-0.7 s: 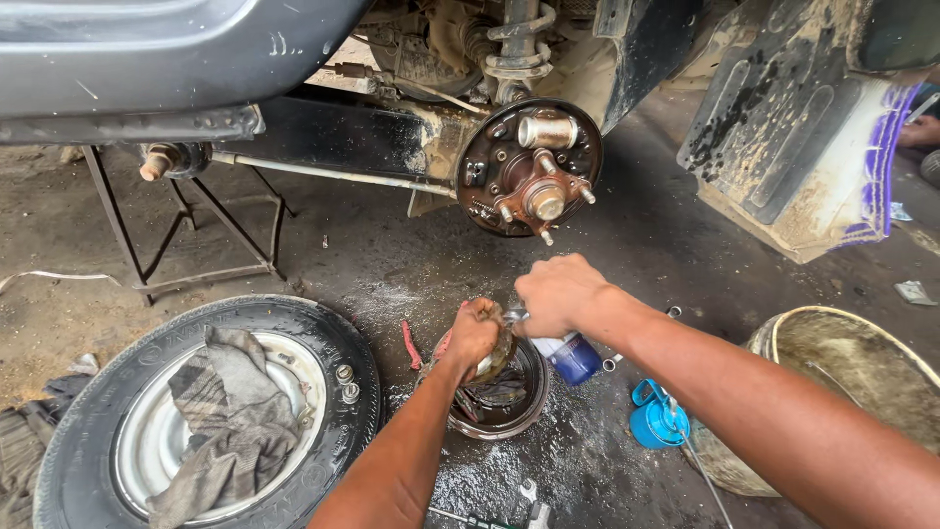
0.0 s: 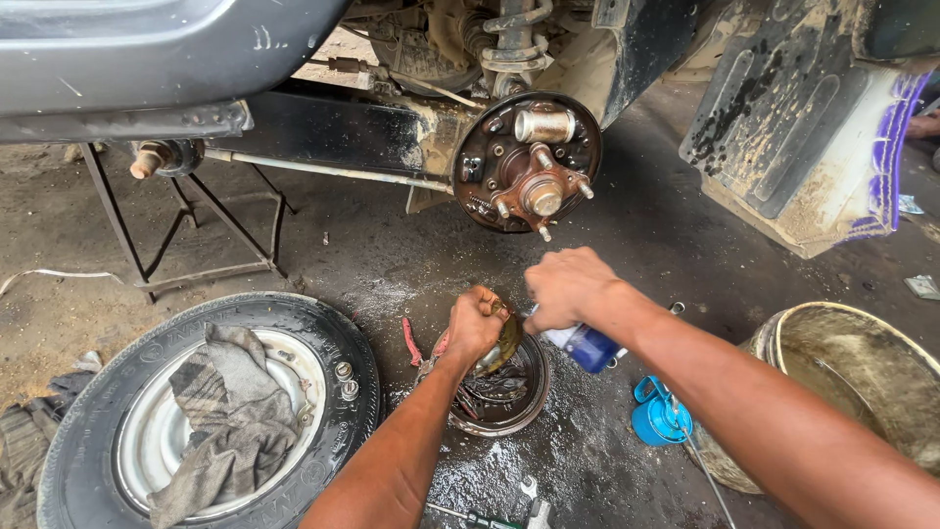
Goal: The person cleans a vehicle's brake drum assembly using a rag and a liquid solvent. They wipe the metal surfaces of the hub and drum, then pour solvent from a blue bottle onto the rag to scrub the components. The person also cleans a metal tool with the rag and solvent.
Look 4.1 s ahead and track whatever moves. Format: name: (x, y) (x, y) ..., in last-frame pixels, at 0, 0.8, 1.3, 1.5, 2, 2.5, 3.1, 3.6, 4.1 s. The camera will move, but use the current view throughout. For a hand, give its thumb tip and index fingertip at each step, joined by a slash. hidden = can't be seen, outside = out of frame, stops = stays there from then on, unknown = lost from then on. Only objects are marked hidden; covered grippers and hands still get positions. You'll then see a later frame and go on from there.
curved brake shoe with lever: (502, 345) (501, 322) (488, 328) (417, 328) (142, 417) (139, 401) (144, 435) stops
small blue solvent bottle: (585, 345) (583, 356) (569, 355) (515, 334) (427, 337) (427, 348) (470, 344) (553, 360) (578, 413)
left hand: (502, 311)/(498, 307) (485, 307)/(480, 281) (469, 303)/(479, 281) (415, 287)/(436, 272) (131, 358)/(127, 352) (158, 430)/(146, 406) (414, 345)/(412, 341) (461, 387)/(477, 350) (503, 357)/(494, 362)
right hand: (530, 332)/(549, 306) (576, 365)/(597, 352) (565, 360)/(582, 346) (514, 341)/(531, 326) (424, 342)/(445, 325) (425, 353)/(443, 336) (490, 341)/(482, 333) (563, 361)/(564, 352) (590, 436)/(597, 423)

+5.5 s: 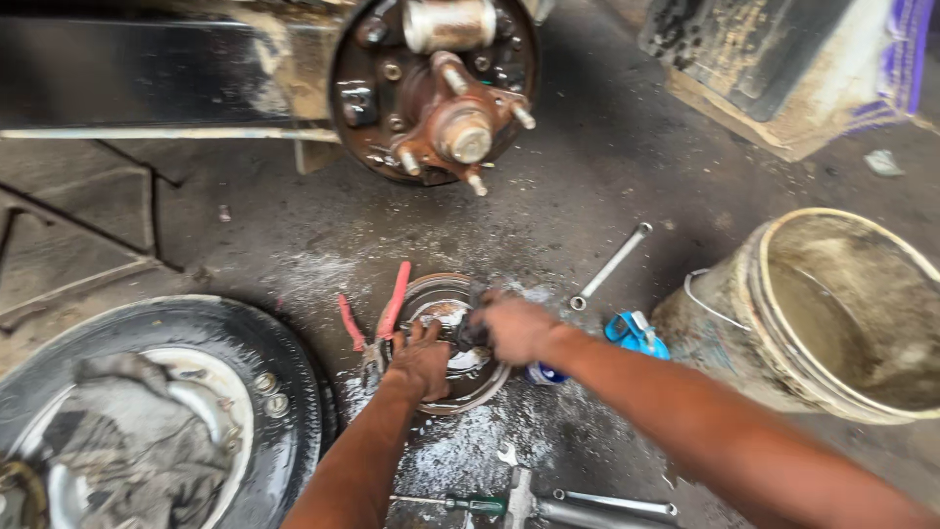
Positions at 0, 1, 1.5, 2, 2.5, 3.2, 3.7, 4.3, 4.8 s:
curved metal brake shoe: (441, 319) (438, 324) (441, 348) (421, 356) (426, 333) (444, 345) (441, 345) (430, 342) (441, 314)
dark wet rag: (473, 331) (504, 285) (450, 300) (428, 327) (462, 320) (464, 298) (455, 299) (447, 306) (454, 318)
left hand: (443, 393)/(442, 359) (443, 281)/(459, 303) (416, 272)/(459, 288) (389, 279)/(424, 274) (400, 272)/(439, 284) (403, 280)/(451, 292) (409, 278)/(442, 305) (406, 288)/(437, 296) (424, 293)/(447, 303)
right hand: (506, 344)/(473, 326) (516, 261)/(507, 246) (443, 327)/(457, 281) (422, 347)/(424, 323) (451, 277)/(453, 304) (441, 293)/(442, 289) (432, 298)/(436, 294) (427, 302)/(421, 284) (458, 277)/(460, 274)

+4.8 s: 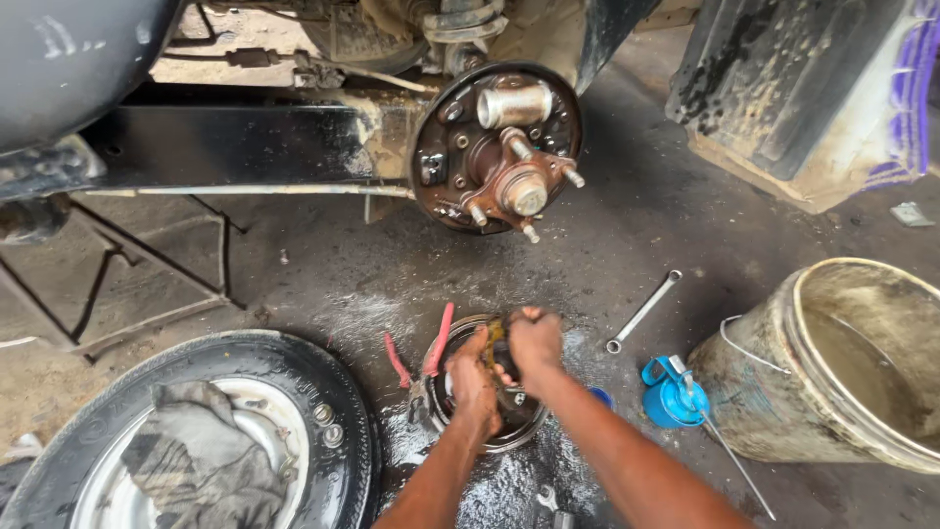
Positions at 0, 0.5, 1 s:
curved metal brake shoe: (493, 348) (455, 326) (452, 341)
dark wet rag: (505, 353) (473, 354) (522, 370)
left hand: (479, 329)/(499, 338) (446, 300)/(458, 318) (435, 308)/(458, 314)
right hand: (509, 314)/(510, 311) (467, 368)/(456, 357) (519, 338)/(511, 344)

